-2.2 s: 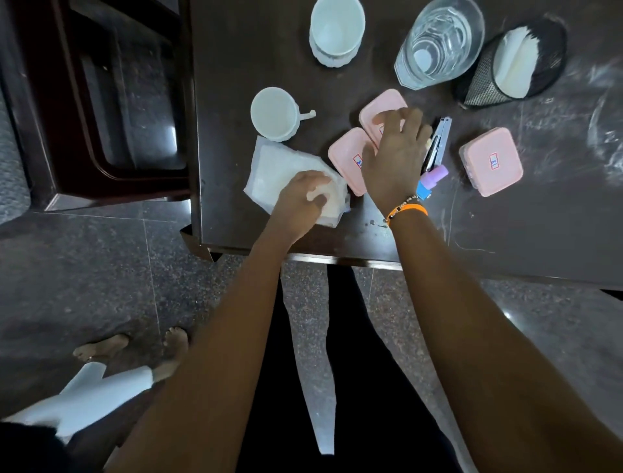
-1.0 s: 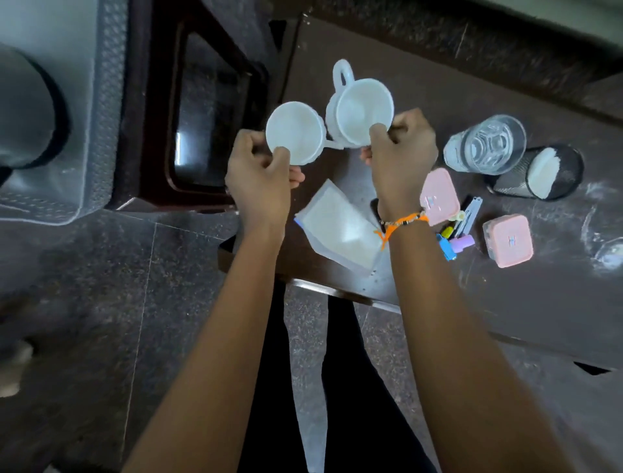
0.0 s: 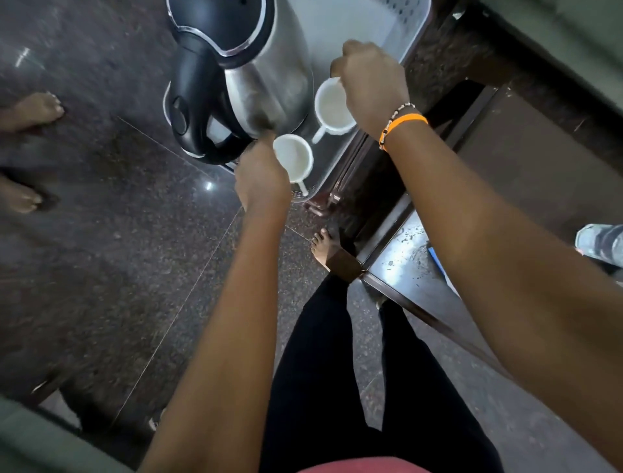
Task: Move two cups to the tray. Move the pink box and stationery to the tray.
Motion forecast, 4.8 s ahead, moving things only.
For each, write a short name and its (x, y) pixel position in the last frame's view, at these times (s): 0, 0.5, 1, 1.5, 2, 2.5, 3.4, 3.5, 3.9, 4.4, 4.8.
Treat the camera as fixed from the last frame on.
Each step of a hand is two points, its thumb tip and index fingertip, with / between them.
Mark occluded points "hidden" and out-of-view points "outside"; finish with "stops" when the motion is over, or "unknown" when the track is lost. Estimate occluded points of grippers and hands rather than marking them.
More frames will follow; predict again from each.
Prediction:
white cup: (335, 106) (348, 109) stops
pink lidded box: (534, 280) (534, 280) (534, 280) (541, 286) (524, 285) (505, 236) (375, 26) (373, 40) hidden hidden hidden
pink lidded box: (568, 270) (568, 270) (568, 270) (565, 272) (558, 266) (544, 252) (412, 67) (410, 60) (373, 43) (361, 47) (361, 47)
left hand: (263, 157)/(267, 138) (299, 177)/(292, 135) (464, 266)/(478, 262) (533, 276)/(526, 267) (523, 260)/(513, 250) (471, 235)/(482, 242) (362, 50)/(346, 51) (361, 59)/(347, 58) (337, 49)/(338, 36) (441, 161)/(447, 151) (548, 297)/(552, 295)
right hand: (362, 70)/(344, 66) (373, 100)/(358, 96) (513, 266)/(500, 256) (579, 299)/(583, 284) (593, 292)/(579, 283) (583, 277)/(569, 264) (441, 90)/(438, 84) (436, 85)/(435, 79) (387, 72)/(385, 69) (460, 163)/(453, 155) (575, 310)/(563, 299)

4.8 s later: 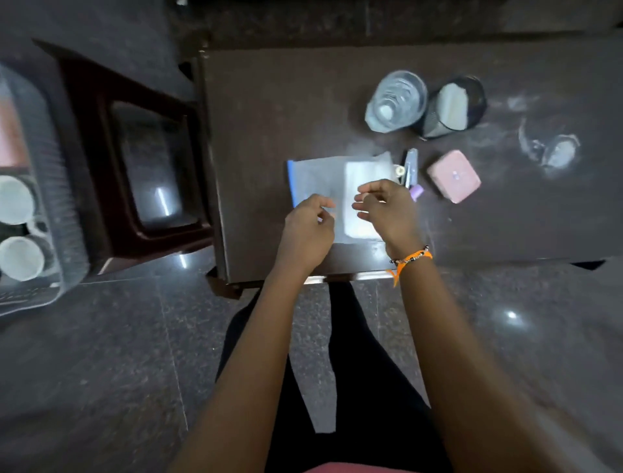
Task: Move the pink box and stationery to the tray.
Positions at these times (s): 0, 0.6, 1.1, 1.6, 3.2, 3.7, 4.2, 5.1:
pink lidded box: (455, 177) (451, 173) (439, 179) (447, 186) outside outside outside outside
blue stapler: (399, 205) (402, 203) (396, 201) (405, 209) outside outside outside outside
left hand: (325, 212)/(335, 205) (418, 204)/(416, 214) (411, 205)/(410, 209) (416, 217)/(416, 221) outside unknown
right hand: (370, 200)/(360, 196) (461, 189)/(475, 174) (437, 197)/(461, 174) (440, 203)/(463, 191) outside outside outside outside

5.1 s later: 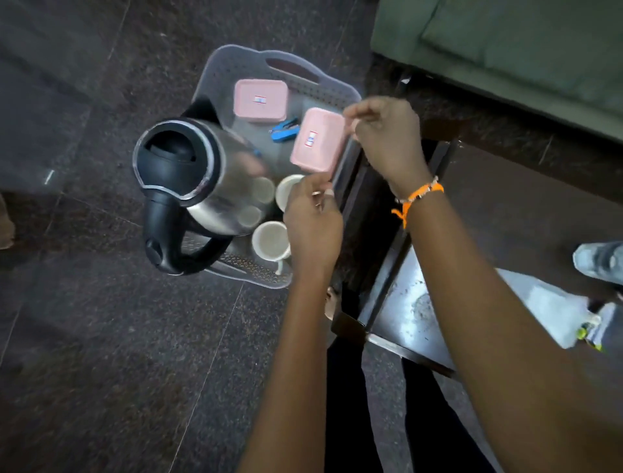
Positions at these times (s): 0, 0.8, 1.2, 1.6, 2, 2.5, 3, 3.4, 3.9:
small purple bottle: (575, 354) (575, 354) (581, 366) (609, 340) (601, 344) (583, 331) (425, 225) (336, 139) (294, 104)
small white bottle: (588, 317) (588, 317) (588, 317) (588, 317) (594, 319) (563, 300) (364, 238) (295, 161) hidden
left hand: (324, 191)/(328, 174) (580, 368)/(581, 372) (574, 364)/(574, 364) (588, 322)/(598, 309) (596, 313)/(595, 306) (557, 305)/(560, 298) (363, 241)/(358, 241) (296, 163)/(304, 139) (287, 141)/(290, 132)
right hand: (362, 128)/(343, 118) (571, 395)/(587, 395) (596, 375)/(581, 365) outside/(617, 341) (608, 350)/(606, 341) (596, 341)/(589, 324) (429, 236)/(431, 221) (333, 147)/(333, 136) (337, 110)/(327, 118)

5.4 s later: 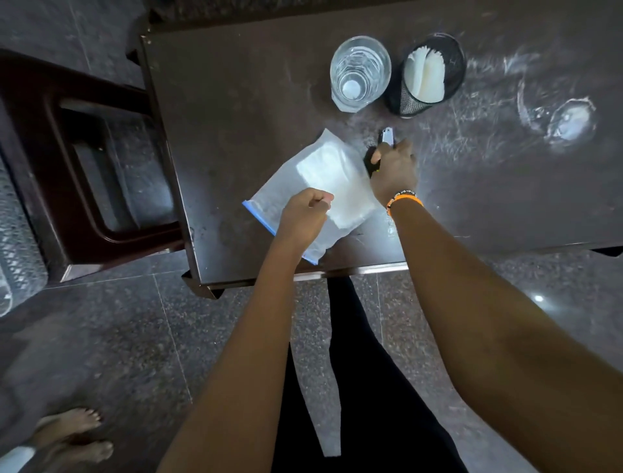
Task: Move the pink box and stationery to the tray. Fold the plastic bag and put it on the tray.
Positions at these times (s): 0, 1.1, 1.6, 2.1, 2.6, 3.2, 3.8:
silver and yellow stapler: (387, 139) outside outside outside stops
clear zip bag with white contents: (313, 193) (313, 193) (313, 193) (313, 193) (313, 193) (313, 193) (281, 198)
left hand: (324, 197)/(334, 196) outside outside outside (197, 218)/(206, 211) (287, 207)/(293, 212) (236, 195)/(205, 191)
right hand: (386, 174)/(380, 159) outside outside outside (300, 192)/(294, 189) (337, 206)/(340, 209) (297, 194)/(291, 178)

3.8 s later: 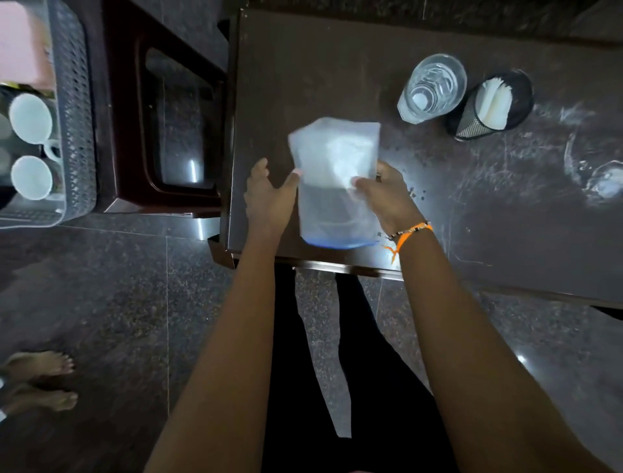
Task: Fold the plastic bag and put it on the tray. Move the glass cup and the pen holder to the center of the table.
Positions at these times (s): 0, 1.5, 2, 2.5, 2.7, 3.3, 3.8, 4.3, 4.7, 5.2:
clear zip bag with white contents: (337, 181) (151, 191) outside outside outside outside outside outside hidden hidden
left hand: (296, 170)/(264, 161) (87, 188)/(97, 180) (9, 159)/outside outside outside outside (9, 95)/(16, 70) (261, 167)/(278, 156) (405, 172)/(421, 164) (436, 133)/(431, 113)
right hand: (352, 182)/(349, 167) (173, 177)/(178, 155) (80, 92)/(31, 69) (25, 28)/outside outside outside (22, 41)/outside (306, 152)/(296, 143) (473, 165)/(461, 152) (494, 141)/(515, 107)

